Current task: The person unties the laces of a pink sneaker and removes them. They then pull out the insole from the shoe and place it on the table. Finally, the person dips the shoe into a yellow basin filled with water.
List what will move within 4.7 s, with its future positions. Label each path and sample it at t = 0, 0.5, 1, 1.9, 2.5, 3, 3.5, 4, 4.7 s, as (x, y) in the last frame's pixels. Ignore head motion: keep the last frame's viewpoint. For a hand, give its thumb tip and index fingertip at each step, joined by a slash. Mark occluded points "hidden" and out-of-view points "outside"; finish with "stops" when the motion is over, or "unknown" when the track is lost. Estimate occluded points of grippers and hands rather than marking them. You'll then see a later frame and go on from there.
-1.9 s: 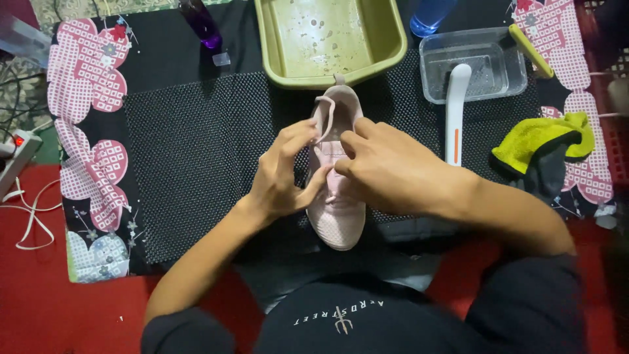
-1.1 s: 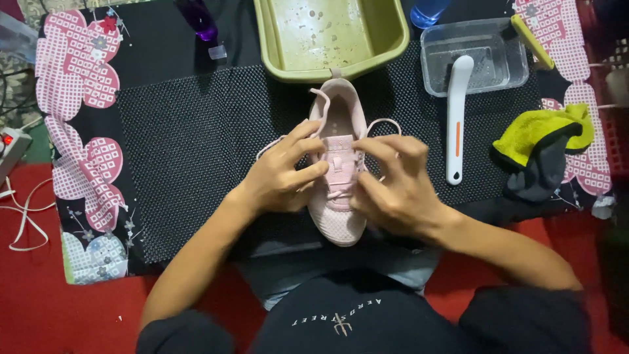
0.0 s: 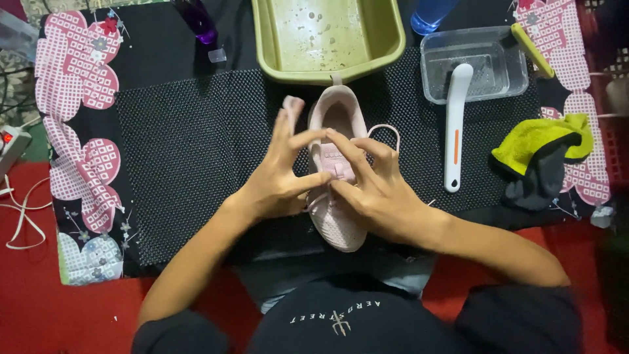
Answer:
pink shoelace: (329, 195) (365, 179) (314, 190) (367, 181) (339, 181) (376, 174) (362, 180) (379, 164) (375, 173)
left hand: (330, 182)/(334, 168) (292, 170)/(312, 177) (305, 171)/(303, 128) (322, 184)/(326, 175) (324, 186)/(327, 181) (315, 191)/(325, 178) (318, 191)/(321, 180) (317, 190)/(323, 180) (322, 187)/(322, 178)
right hand: (337, 174)/(340, 182) (396, 176)/(423, 182) (334, 175)/(335, 180) (397, 164)/(403, 172) (336, 175)/(341, 187) (435, 143)/(442, 151) (367, 180)/(365, 185) (342, 185)/(343, 192) (384, 165)/(394, 172)

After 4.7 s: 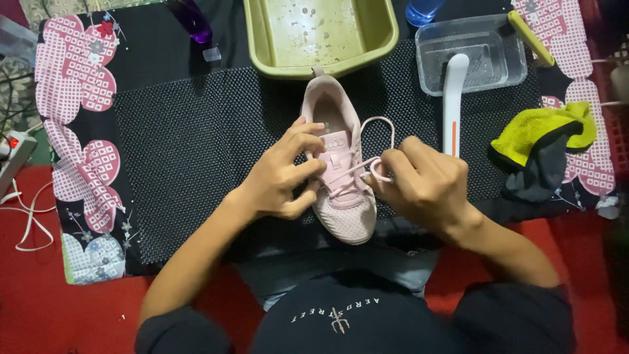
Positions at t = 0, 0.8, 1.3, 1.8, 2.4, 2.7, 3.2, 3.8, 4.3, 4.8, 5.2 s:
pink shoelace: (370, 167) (353, 168) (353, 166) (351, 168) (391, 175) (383, 178) (383, 192) (383, 192) (380, 192) (363, 194) (370, 193)
left hand: (318, 182)/(318, 174) (308, 193)/(329, 177) (320, 196)/(321, 180) (323, 198)/(321, 183) (331, 194)/(322, 177) (333, 180)/(330, 174) (343, 190)/(339, 186) (337, 197)/(333, 194) (346, 189)/(339, 186) (315, 201)/(312, 209) (344, 211)/(350, 196)
right hand: (378, 159)/(389, 165) (354, 146)/(365, 148) (356, 141)/(364, 145) (354, 136)/(360, 147) (405, 128)/(419, 150) (400, 188)/(396, 176) (359, 171)/(353, 152) (356, 169)/(354, 163) stops

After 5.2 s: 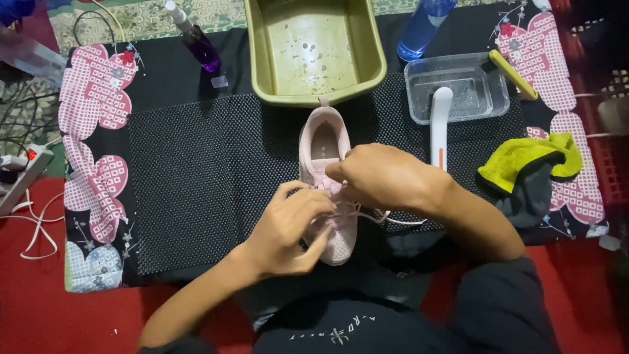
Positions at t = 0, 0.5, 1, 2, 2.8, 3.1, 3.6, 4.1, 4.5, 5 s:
pink shoelace: (356, 213) (370, 216) (338, 215) (368, 217) (364, 216) (366, 215) (351, 215) (350, 215) (364, 214) (364, 214)
left hand: (330, 229)/(335, 215) (331, 200)/(329, 205) (305, 236)/(298, 244) (331, 223)/(328, 216) (340, 218)/(336, 205) (315, 223)/(327, 215) (328, 239)/(324, 232) (330, 233)/(318, 234) (326, 217)/(330, 214) (325, 215)/(322, 214)
right hand: (346, 195)/(343, 186) (352, 193)/(349, 187) (349, 194)/(347, 187) (344, 195)/(344, 187) (342, 197)/(342, 190) (346, 195)/(345, 188) (346, 195)/(343, 187) (345, 193)/(342, 187) (347, 193)/(345, 187) (357, 194)/(357, 190)

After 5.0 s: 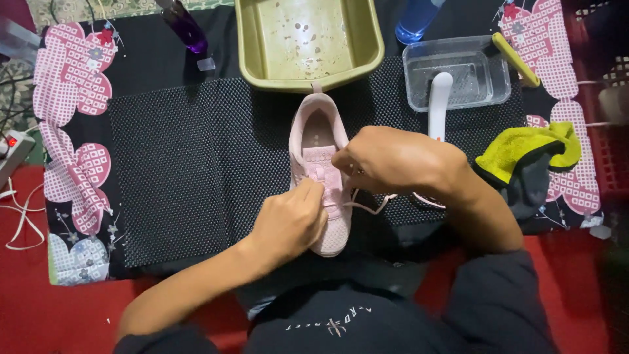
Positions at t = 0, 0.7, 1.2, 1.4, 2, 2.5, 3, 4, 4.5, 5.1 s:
pink shoelace: (359, 205) (347, 208) (326, 211) (338, 212) (370, 202) (417, 195) (394, 182) (417, 198) (385, 186) (409, 207)
left hand: (318, 205)/(316, 204) (296, 206)/(305, 167) (309, 199)/(314, 181) (325, 187)/(327, 174) (346, 184)/(346, 180) (342, 181)/(341, 179) (342, 187)/(349, 175) (343, 183)/(337, 182) (341, 188)/(347, 176) (341, 189)/(344, 178)
right hand: (351, 184)/(352, 179) (343, 185)/(339, 173) (342, 199)/(337, 161) (350, 207)/(363, 171) (371, 213)/(385, 217) (500, 183)/(500, 211) (348, 206)/(356, 201) (461, 211)/(483, 220) (337, 215)/(354, 205) (455, 233)/(461, 237)

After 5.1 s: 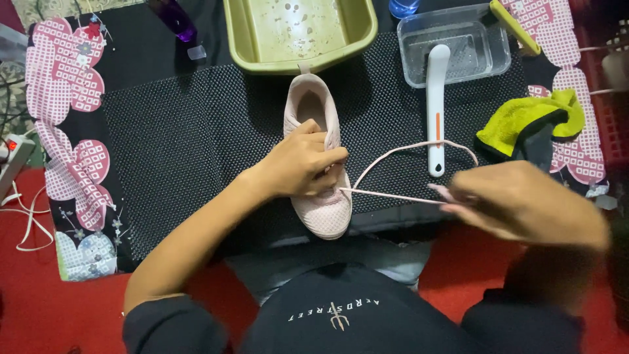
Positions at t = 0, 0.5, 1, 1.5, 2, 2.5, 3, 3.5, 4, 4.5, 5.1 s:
pink shoelace: (408, 185) (366, 175) (380, 173) (404, 193) (360, 181) (355, 183) (354, 183) (357, 183) (379, 180) (359, 184) (364, 188)
left hand: (339, 172)/(341, 161) (338, 171)/(343, 161) (338, 173)/(342, 162) (338, 167)/(335, 165) (312, 173)/(323, 169) (290, 196)/(309, 183) (288, 187)/(306, 182) (295, 191)/(307, 183) (320, 200)/(313, 181) (340, 200)/(326, 178) (348, 196)/(327, 174)
right hand: (455, 208)/(461, 212) (356, 197)/(365, 176) (345, 202)/(350, 195) (409, 207)/(436, 215) (345, 193)/(356, 180) (341, 194)/(343, 186) (344, 192)/(346, 187) (348, 188)/(356, 189) (370, 184)/(379, 192) (343, 194)/(350, 183) (357, 193)/(355, 192)

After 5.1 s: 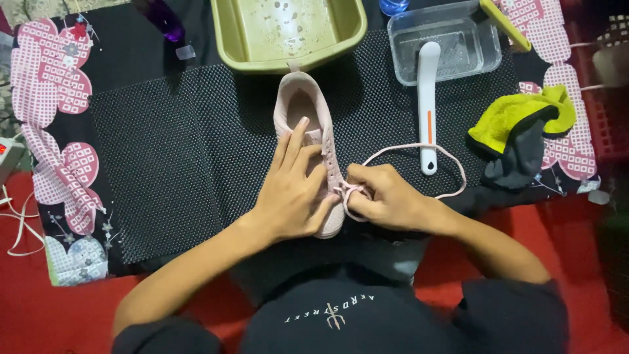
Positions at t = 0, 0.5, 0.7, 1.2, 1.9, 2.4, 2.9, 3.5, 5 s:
pink shoelace: (358, 187) (374, 169) (365, 162) (366, 195) (401, 163) (425, 179) (313, 127) outside (65, 209)
left hand: (341, 195)/(320, 173) (336, 199)/(318, 178) (316, 191)/(310, 174) (305, 171)/(296, 140) (307, 179)/(298, 142) (369, 260)/(355, 152) (237, 199)/(256, 209) outside (31, 240)/(43, 243)
right hand: (350, 192)/(349, 191) (369, 175)/(382, 169) (368, 171)/(372, 151) (326, 148)/(326, 142) (365, 181)/(367, 163) (442, 177)/(436, 155) (326, 43)/(335, 32) outside/(2, 146) (121, 184)/(94, 166)

